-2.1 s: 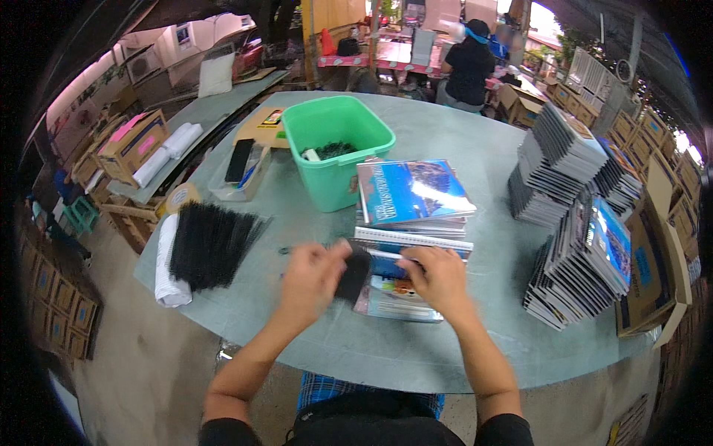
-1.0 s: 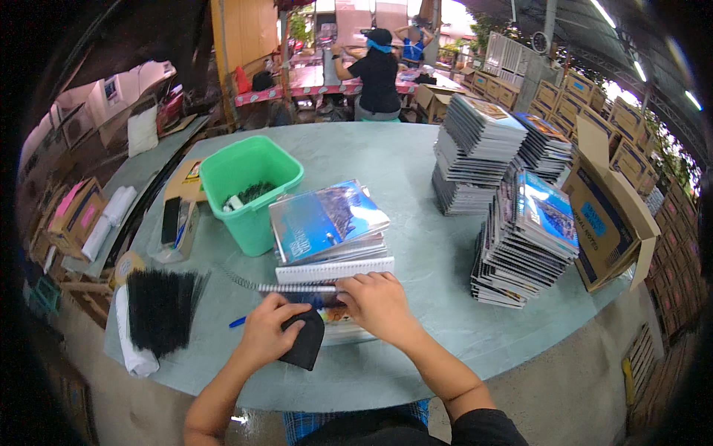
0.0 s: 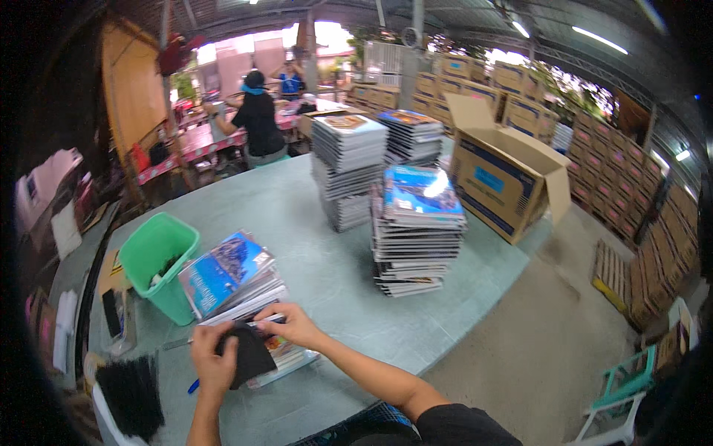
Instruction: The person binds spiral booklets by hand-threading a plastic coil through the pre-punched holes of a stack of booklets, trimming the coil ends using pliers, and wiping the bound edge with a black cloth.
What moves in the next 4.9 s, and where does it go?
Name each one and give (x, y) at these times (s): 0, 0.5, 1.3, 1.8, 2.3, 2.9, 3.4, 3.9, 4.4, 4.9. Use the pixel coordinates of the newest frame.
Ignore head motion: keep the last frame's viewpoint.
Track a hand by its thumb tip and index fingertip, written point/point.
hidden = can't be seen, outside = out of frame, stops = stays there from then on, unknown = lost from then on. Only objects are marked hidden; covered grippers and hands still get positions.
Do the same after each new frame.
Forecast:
black rounded wiping pad: (248, 355) (283, 407) (239, 339) (291, 381) (304, 396) stops
blue-handled pliers: (194, 386) (194, 386) (194, 386) (194, 386) (194, 386) (194, 386) (194, 386) (205, 385) (189, 382) (195, 371)
blue-covered booklet: (252, 330) (221, 355) (268, 329) (246, 356) (253, 344) (260, 344) (230, 353) stops
black spiral coil: (200, 338) (204, 352) (219, 354) (229, 355) (228, 350) (228, 350) (231, 344) (223, 347) (226, 330) (233, 333)
left hand: (221, 340)/(216, 323) (276, 394)/(272, 380) (242, 344)/(237, 328) (280, 378)/(271, 364) (252, 347)/(241, 342) (263, 342)/(254, 330) (283, 330)/(280, 321) (221, 406)/(208, 384) (207, 392)/(205, 385) (207, 379)/(205, 376)
right hand: (259, 327)/(258, 322) (249, 338)/(249, 331) (274, 319)/(262, 313) (268, 337)/(259, 335) (270, 337)/(262, 330) (273, 330)/(268, 325) (284, 332)/(280, 327) (259, 349)/(252, 334) (204, 348)/(196, 339) (202, 352)/(188, 354)

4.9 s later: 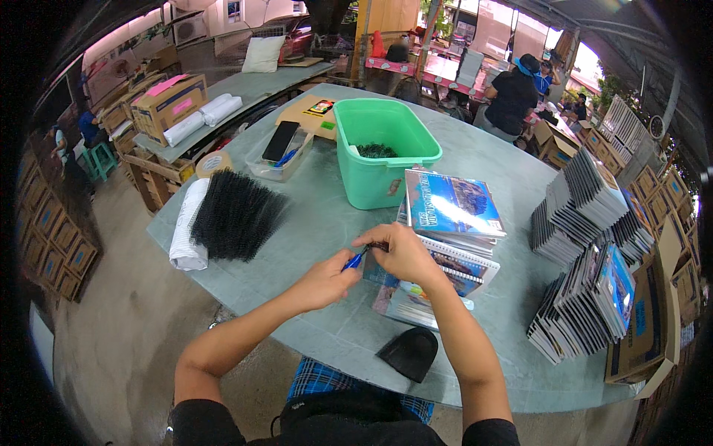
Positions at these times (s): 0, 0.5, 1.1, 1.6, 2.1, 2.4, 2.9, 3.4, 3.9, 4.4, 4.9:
blue-handled pliers: (355, 259) (350, 271) (329, 274) (327, 265) (324, 265) (329, 265) (317, 266) stops
blue-covered booklet: (407, 274) (426, 275) (413, 273) (650, 242) (610, 285) stops
blue-covered booklet: (459, 266) (459, 266) (459, 266) (459, 266) (459, 266) (459, 266) (445, 261) (459, 275) (469, 279) (455, 276) (457, 275)
black spiral coil: (426, 261) (431, 267) (423, 264) (661, 234) (594, 263) (596, 265) (602, 269) stops
black spiral coil: hidden hidden hidden hidden hidden hidden hidden (280, 218) (287, 221) (312, 298) (314, 280)
left hand: (358, 274)/(354, 268) (359, 268)/(357, 277) (329, 284)/(326, 263) (326, 274)/(321, 254) (326, 275)/(319, 254) (336, 272)/(326, 250) (267, 239)/(260, 229) (261, 210)/(255, 207) (282, 231)/(285, 220) (339, 249)/(345, 221) (379, 263)/(378, 255)
right hand: (378, 249)/(361, 240) (377, 251)/(379, 237) (413, 290)/(420, 253) (651, 243)/(655, 226) (608, 264)/(609, 264) (584, 252)/(588, 247) (476, 251)/(463, 255) (491, 259)/(481, 278) (406, 262)/(414, 251) (399, 266)/(404, 254) (389, 263)/(402, 253)

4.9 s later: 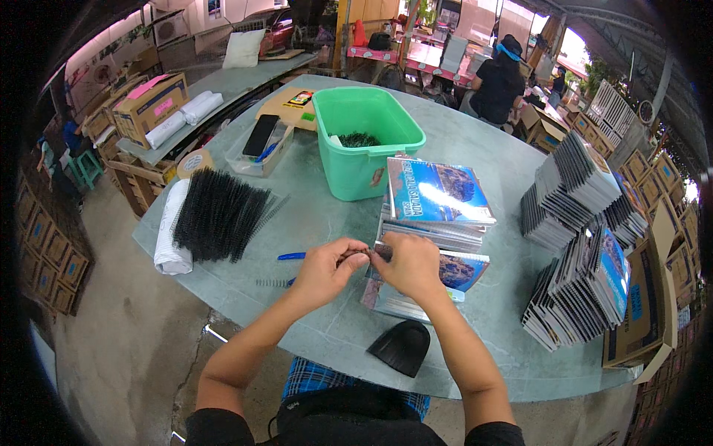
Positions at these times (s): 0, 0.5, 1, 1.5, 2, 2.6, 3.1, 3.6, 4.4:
black rounded wiping pad: (401, 347) (401, 347) (401, 347) (401, 347) (390, 309) (346, 239) (373, 236) (382, 265) (405, 252)
blue-covered booklet: (446, 269) (447, 272) (449, 272) (448, 267) (416, 260) (407, 264) (417, 266) (432, 266) (436, 272)
black spiral coil: (299, 279) (331, 261) (313, 261) (320, 230) (328, 235) hidden hidden (414, 252) (428, 264)
left hand: (364, 258)/(363, 249) (364, 249)/(357, 248) (367, 247)/(362, 240) (354, 251)/(350, 239) (391, 303)/(396, 283) (356, 262)/(370, 246) (363, 238)/(370, 217) (369, 250)/(379, 234) (404, 247)/(409, 227)
right hand: (375, 257)/(388, 246) (382, 257)/(381, 244) (382, 251)/(381, 241) (371, 247)/(381, 234) (415, 259)/(422, 250) (414, 266)/(419, 257) (423, 275)/(419, 258) (447, 277)/(446, 269) (444, 268)/(443, 265)

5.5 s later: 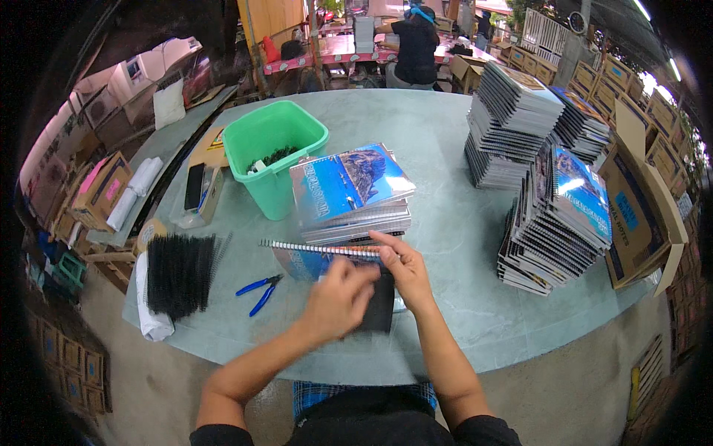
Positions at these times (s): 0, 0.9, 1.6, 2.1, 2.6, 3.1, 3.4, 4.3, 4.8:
black rounded wiping pad: (377, 306) (358, 346) stops
blue-covered booklet: (321, 263) (318, 273) (341, 267) (341, 269) (335, 267) (358, 239) (595, 108) (579, 188) (574, 187)
black spiral coil: (323, 250) (324, 263) (327, 249) (336, 253) (329, 252) (542, 175) (630, 138) (605, 200) hidden
left hand: (368, 292)/(373, 272) (385, 274)/(382, 264) (279, 303)/(279, 290) (284, 288)/(286, 293) (293, 295)/(290, 289) (273, 304)/(262, 289) (273, 305)/(261, 288) (272, 307)/(260, 290) (279, 308)/(265, 290)
right hand: (385, 248)/(369, 235) (387, 269)/(385, 254) (288, 259)/(276, 245) (293, 262)/(283, 250) (271, 214)/(268, 187) (401, 235)/(402, 221) (624, 130)/(615, 130) (606, 205)/(605, 198) (321, 229)/(303, 210)

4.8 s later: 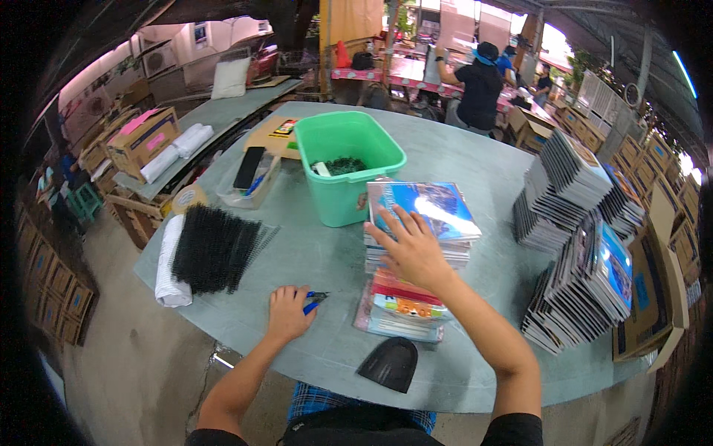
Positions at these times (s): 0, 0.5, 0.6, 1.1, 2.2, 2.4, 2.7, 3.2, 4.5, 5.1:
blue-handled pliers: (313, 299) (315, 299) (315, 299) (295, 310) stops
small stack of unbound blue booklets: (423, 212) (423, 212) (423, 212) (429, 214) (515, 331) (502, 346) hidden hidden (456, 261) (413, 282)
left hand: (314, 309)/(306, 289) (317, 311)/(309, 290) (318, 310)/(310, 289) (348, 306)/(338, 288) (488, 359)/(492, 317) (502, 368)/(515, 328) (504, 361)/(516, 349) (500, 356)/(496, 330) (416, 285)/(417, 246) (368, 251)/(378, 247)
right hand: (391, 249)/(381, 226) (391, 242)/(377, 227) (393, 243)/(379, 228) (392, 234)/(383, 225) (506, 333)/(513, 311) (476, 327)/(482, 306) (456, 316)/(461, 295) (459, 316)/(462, 297) (482, 283)/(490, 268) (462, 276)/(461, 268)

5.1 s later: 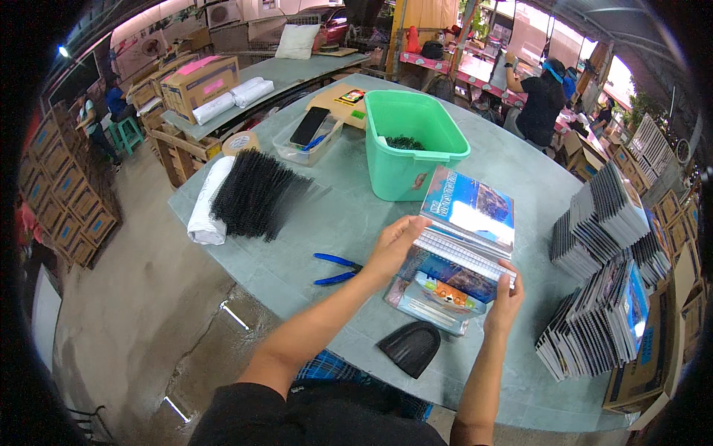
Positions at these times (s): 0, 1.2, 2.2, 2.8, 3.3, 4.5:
black rounded wiping pad: (410, 348) (410, 348) (410, 348) (410, 348) (406, 353) (420, 274)
black spiral coil: hidden (287, 221) hidden (345, 245) (348, 237) hidden
left hand: (420, 227)/(428, 226) (286, 189)/(277, 183) (392, 251)/(386, 241) (396, 250)/(393, 243) (426, 335)/(438, 313) (426, 269)/(436, 254)
right hand: (500, 273)/(499, 266) (411, 286)/(402, 269) (409, 260)/(406, 244) (417, 249)/(419, 242) (429, 264)/(434, 254) (469, 277)/(467, 269)

